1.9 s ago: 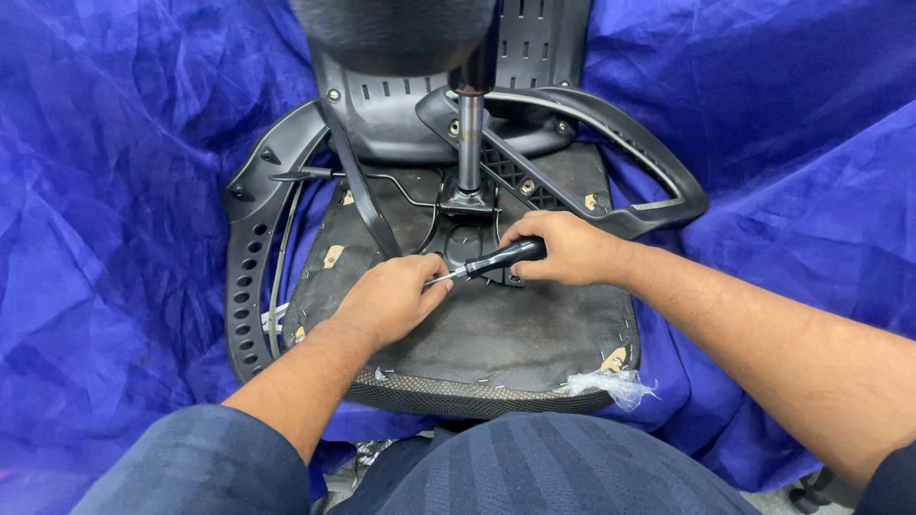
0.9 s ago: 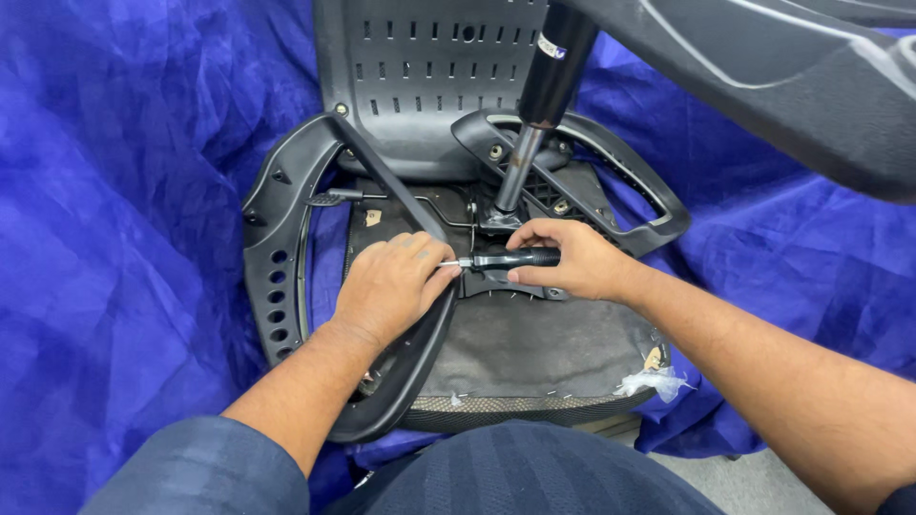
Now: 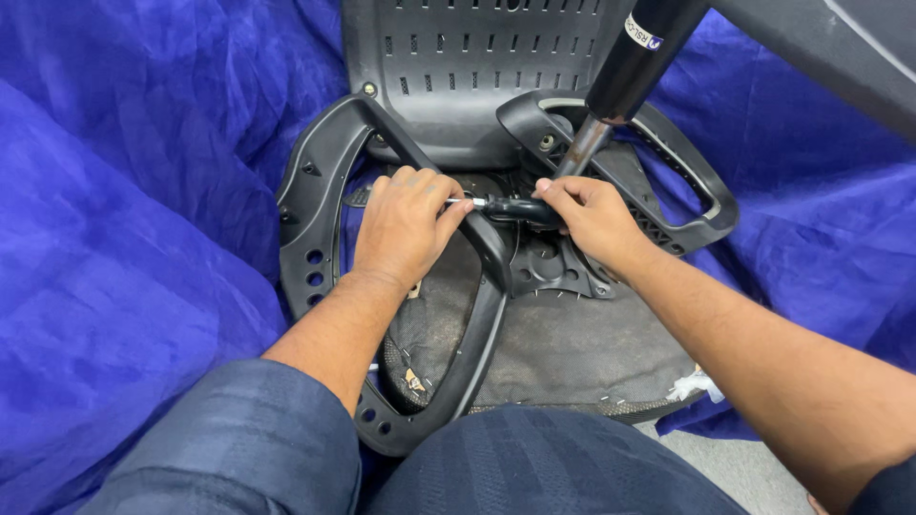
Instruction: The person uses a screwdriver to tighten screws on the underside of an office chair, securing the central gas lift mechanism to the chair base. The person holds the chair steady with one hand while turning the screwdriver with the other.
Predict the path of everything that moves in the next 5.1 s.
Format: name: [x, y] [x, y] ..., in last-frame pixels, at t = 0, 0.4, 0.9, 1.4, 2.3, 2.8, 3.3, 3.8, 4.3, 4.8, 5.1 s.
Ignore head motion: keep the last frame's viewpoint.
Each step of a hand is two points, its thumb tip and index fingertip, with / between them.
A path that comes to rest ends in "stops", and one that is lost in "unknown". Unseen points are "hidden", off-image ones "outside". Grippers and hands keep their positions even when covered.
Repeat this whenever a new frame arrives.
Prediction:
black-handled screwdriver: [508, 209] [516, 204] [521, 180] [528, 178] [529, 190] [513, 193] [512, 192] [443, 210] [378, 186] [451, 185] [479, 187]
black plastic loop armrest: [389, 272] [378, 262] [378, 250] [364, 246] [370, 252] [365, 241] [376, 255] [383, 255] [292, 232] [268, 160] [268, 160]
left hand: [470, 205]/[454, 205] [470, 191]/[452, 194] [468, 173]/[451, 179] [476, 167]/[459, 176] [494, 168]/[476, 168] [417, 102]/[406, 105] [435, 152]/[428, 146] [408, 123]/[389, 87] [331, 93]/[332, 59] [418, 66]/[402, 77] [376, 114]/[371, 134]
right hand: [541, 189]/[536, 206] [570, 171]/[594, 168] [538, 228]/[619, 197] [545, 236]/[633, 190] [538, 237]/[566, 188] [536, 220]/[551, 201] [535, 221]/[555, 202] [451, 241]/[433, 259] [380, 225]/[388, 242] [454, 221]/[471, 232] [475, 211]/[489, 222]

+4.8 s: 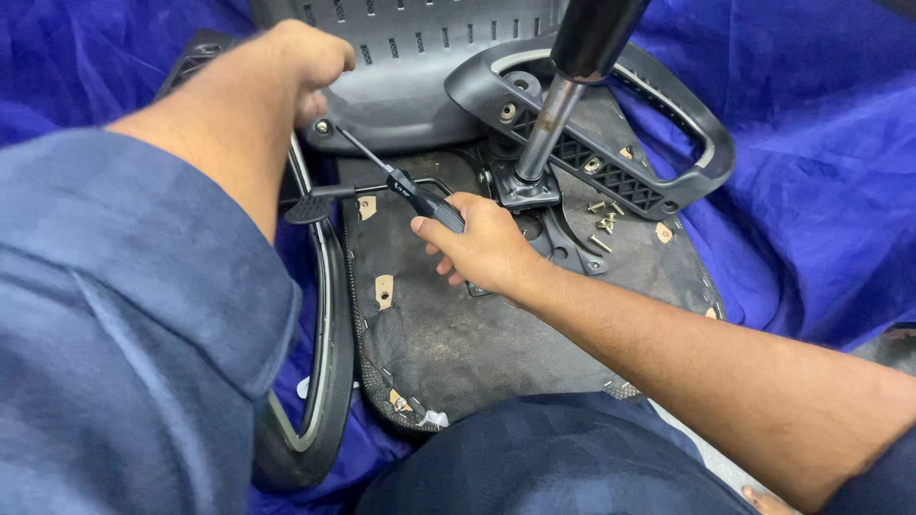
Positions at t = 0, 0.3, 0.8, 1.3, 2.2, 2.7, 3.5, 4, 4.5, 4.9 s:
black-handled screwdriver: [408, 187] [437, 186] [422, 192] [439, 186] [450, 180] [470, 155] [372, 106] [386, 100] [396, 96] [402, 88]
left hand: [350, 60]/[331, 72] [306, 114]/[301, 137] [277, 91]/[299, 133] [283, 74]/[292, 120] [340, 86]/[326, 109] [455, 180]/[452, 145] [394, 101]/[346, 86] [406, 101]/[364, 83] [420, 98]/[383, 81] [429, 89]/[387, 78]
right hand: [416, 225]/[433, 234] [439, 213]/[451, 222] [453, 224]/[457, 187] [487, 202]/[489, 172] [478, 207]/[489, 180] [460, 170]/[476, 131] [495, 216]/[502, 207] [492, 227]/[495, 213] stops

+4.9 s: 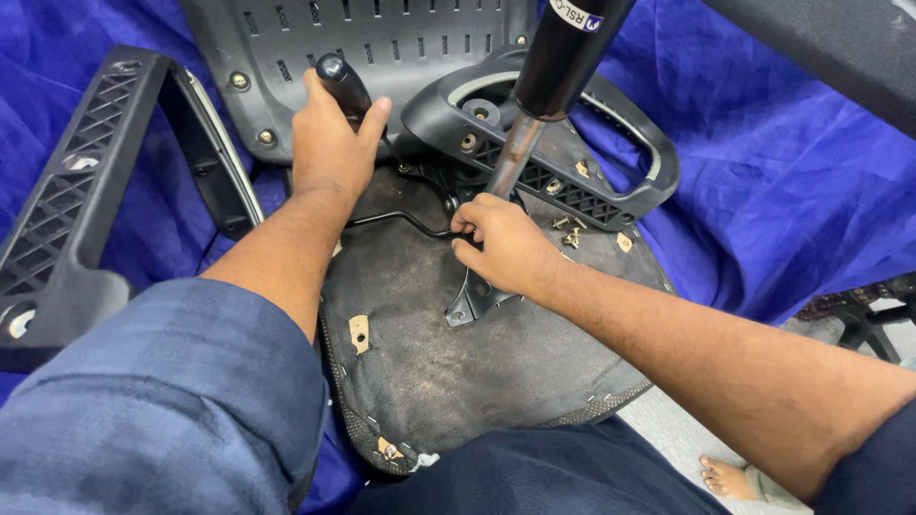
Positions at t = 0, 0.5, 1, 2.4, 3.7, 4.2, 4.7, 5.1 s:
black-handled screwdriver: [352, 100] [343, 119] [359, 127] [357, 141] [369, 130] [362, 140] [359, 137] [344, 123]
left hand: [382, 101]/[335, 89] [350, 100]/[319, 84] [375, 115]/[341, 107] [373, 125]/[342, 127] [382, 118]/[339, 107] [371, 131]/[332, 120] [374, 123]/[335, 126] [346, 110]/[315, 108]
right hand: [457, 246]/[459, 232] [453, 247]/[455, 234] [453, 249]/[456, 236] [511, 314]/[529, 298] [502, 327]/[532, 292] [494, 330]/[527, 300] stops

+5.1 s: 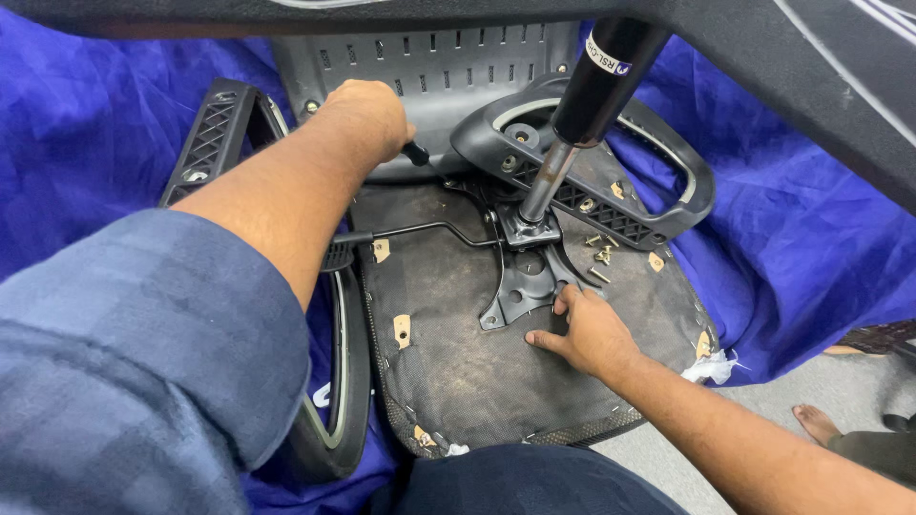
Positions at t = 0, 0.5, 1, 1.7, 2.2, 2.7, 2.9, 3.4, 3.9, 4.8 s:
black-handled screwdriver: [405, 143] [412, 139] [411, 133] [399, 150] [386, 189] [375, 166] [365, 162] [350, 132] [386, 145] [368, 110]
left hand: [408, 132]/[381, 129] [421, 126]/[384, 119] [424, 136]/[395, 113] [417, 138]/[391, 165] [388, 162]/[389, 177] [381, 143]/[379, 150] [373, 137]/[374, 150] [351, 101]/[347, 112] [409, 130]/[403, 138] [395, 95]/[384, 102]
right hand: [529, 342]/[562, 314] [528, 342]/[563, 317] [530, 259]/[580, 231] [521, 189]/[553, 186] [521, 188]/[544, 189] [533, 177]/[544, 190] [530, 181]/[539, 194] [524, 188]/[534, 196] [521, 184]/[533, 187] [519, 172]/[526, 180]

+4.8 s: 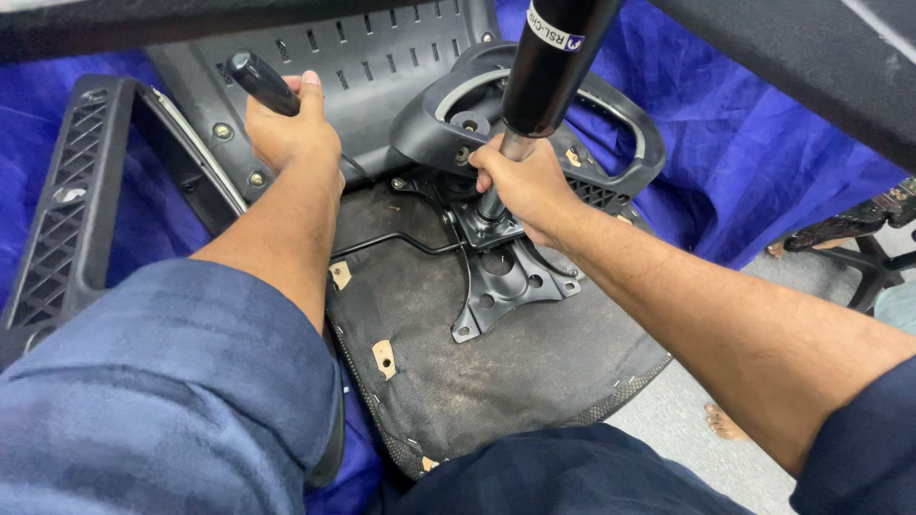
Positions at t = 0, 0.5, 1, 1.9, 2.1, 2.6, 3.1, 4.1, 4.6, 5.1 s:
black-handled screwdriver: [286, 106] [340, 202] [313, 150] [304, 136] [316, 124] [344, 125] stops
left hand: [314, 84]/[303, 94] [310, 164]/[329, 182] [300, 114]/[313, 121] [332, 111]/[267, 106] [349, 107]/[287, 95] [381, 113]/[325, 102] [399, 117]/[347, 104] [373, 94]/[344, 81] [361, 91]/[339, 86] [363, 84]/[343, 82]

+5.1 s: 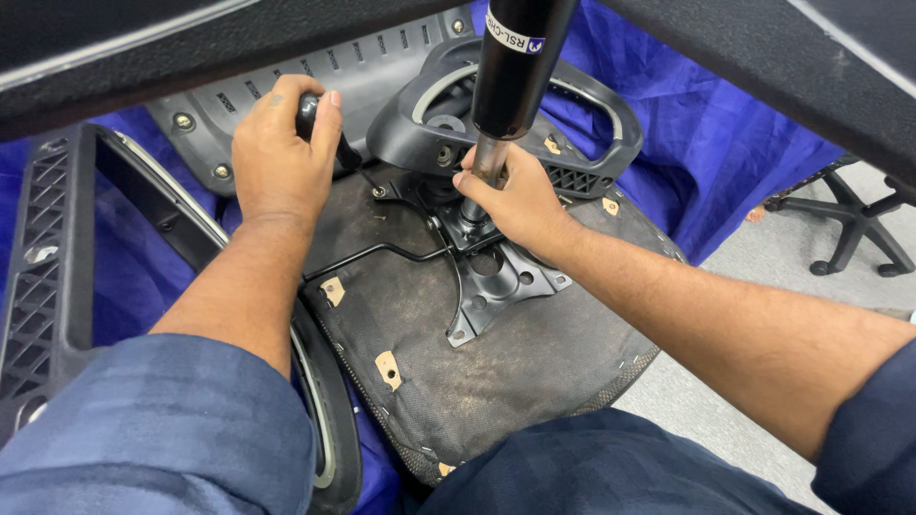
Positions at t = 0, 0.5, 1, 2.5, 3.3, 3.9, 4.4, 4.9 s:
black-handled screwdriver: [326, 137] [321, 138] [330, 140] [329, 145] [336, 137] [331, 132] [338, 129] [348, 129]
left hand: [336, 96]/[314, 96] [320, 94]/[308, 88] [316, 98]/[315, 74] [305, 91]/[311, 101] [328, 92]/[324, 83] [306, 73]/[318, 68] [297, 71]/[328, 72] [328, 62]/[345, 70]

